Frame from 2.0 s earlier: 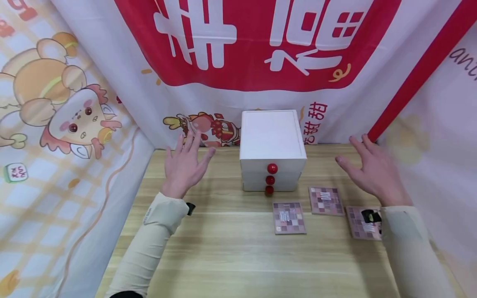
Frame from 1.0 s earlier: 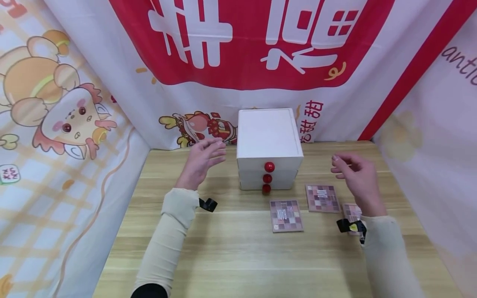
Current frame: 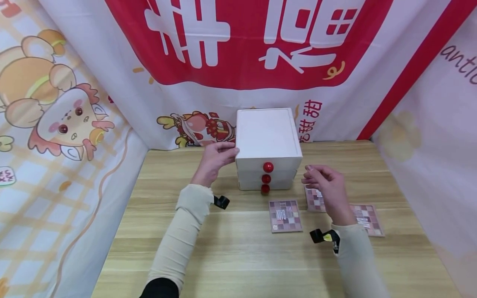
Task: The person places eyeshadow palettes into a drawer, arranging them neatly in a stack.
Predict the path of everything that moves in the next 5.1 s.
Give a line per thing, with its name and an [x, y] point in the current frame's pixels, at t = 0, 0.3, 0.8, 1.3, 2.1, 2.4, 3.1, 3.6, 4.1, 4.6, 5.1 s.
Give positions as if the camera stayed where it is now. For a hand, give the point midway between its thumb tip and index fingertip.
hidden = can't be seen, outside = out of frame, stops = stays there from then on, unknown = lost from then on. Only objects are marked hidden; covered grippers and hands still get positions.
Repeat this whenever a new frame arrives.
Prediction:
white drawer with red knob: [269, 165] [269, 165] [269, 165] [269, 165] [269, 165] [269, 165] [270, 169] [270, 173] [271, 177] [272, 180] [272, 183]
right hand: [303, 166] [292, 169] [280, 168] [271, 168] [264, 166] [264, 167] [266, 176] [266, 185] [267, 194] [267, 203] [268, 210]

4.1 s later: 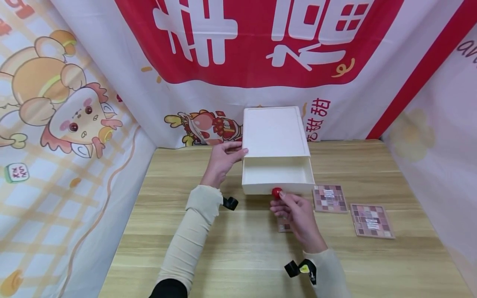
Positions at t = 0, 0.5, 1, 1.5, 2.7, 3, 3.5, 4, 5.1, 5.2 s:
pink eyeshadow palette: [288, 219] [288, 219] [288, 219] [288, 219] [288, 219] [288, 219] [288, 219] [296, 218] [302, 219] [303, 218]
right hand: [274, 193] [274, 202] [275, 210] [276, 213] [304, 213] [301, 215] [297, 216] [294, 217] [301, 215] [303, 215]

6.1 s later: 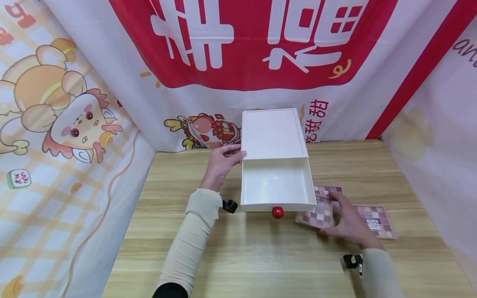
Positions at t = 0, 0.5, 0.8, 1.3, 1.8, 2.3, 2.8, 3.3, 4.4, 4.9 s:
pink eyeshadow palette: [315, 211] [322, 207] [326, 204] [331, 200] [334, 194] [335, 189] [329, 182] [316, 178] [290, 177] [282, 179]
right hand: [320, 211] [326, 208] [331, 205] [336, 201] [341, 197] [342, 192] [335, 185] [323, 180] [297, 177] [288, 178]

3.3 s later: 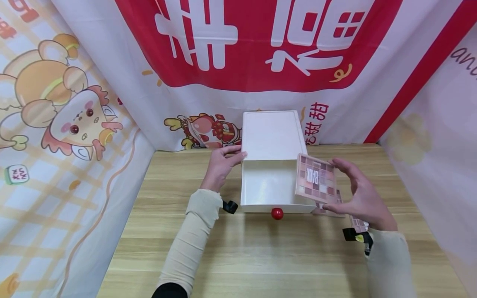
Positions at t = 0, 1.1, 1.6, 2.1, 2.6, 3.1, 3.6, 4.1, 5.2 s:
pink eyeshadow palette: [316, 180] [291, 179] [283, 180] [275, 183] [273, 184] [275, 189] stops
right hand: [324, 181] [297, 178] [289, 179] [281, 181] [277, 180] [278, 178] [292, 175] [308, 175] [326, 192]

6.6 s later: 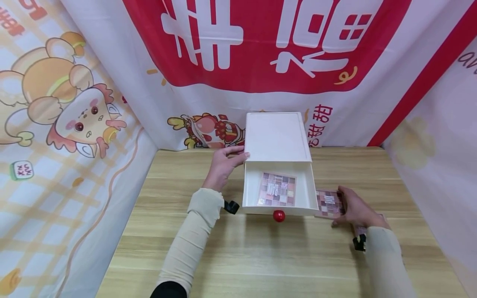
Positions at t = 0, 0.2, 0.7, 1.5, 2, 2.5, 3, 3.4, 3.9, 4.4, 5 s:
pink eyeshadow palette: [329, 204] [328, 204] [328, 204] [331, 202] [335, 193] [338, 180] [337, 176] [322, 175] [301, 180] [285, 184] [280, 186]
right hand: [330, 203] [330, 203] [330, 203] [332, 200] [339, 192] [344, 182] [342, 178] [326, 177] [306, 179] [289, 182] [282, 181]

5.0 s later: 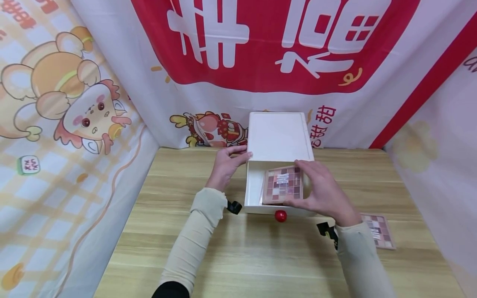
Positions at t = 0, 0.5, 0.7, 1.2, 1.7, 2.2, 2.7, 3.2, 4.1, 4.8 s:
right hand: [286, 181] [289, 178] [295, 180] [316, 183] [335, 190] [354, 200] [362, 211] [370, 222] [372, 242] [370, 242]

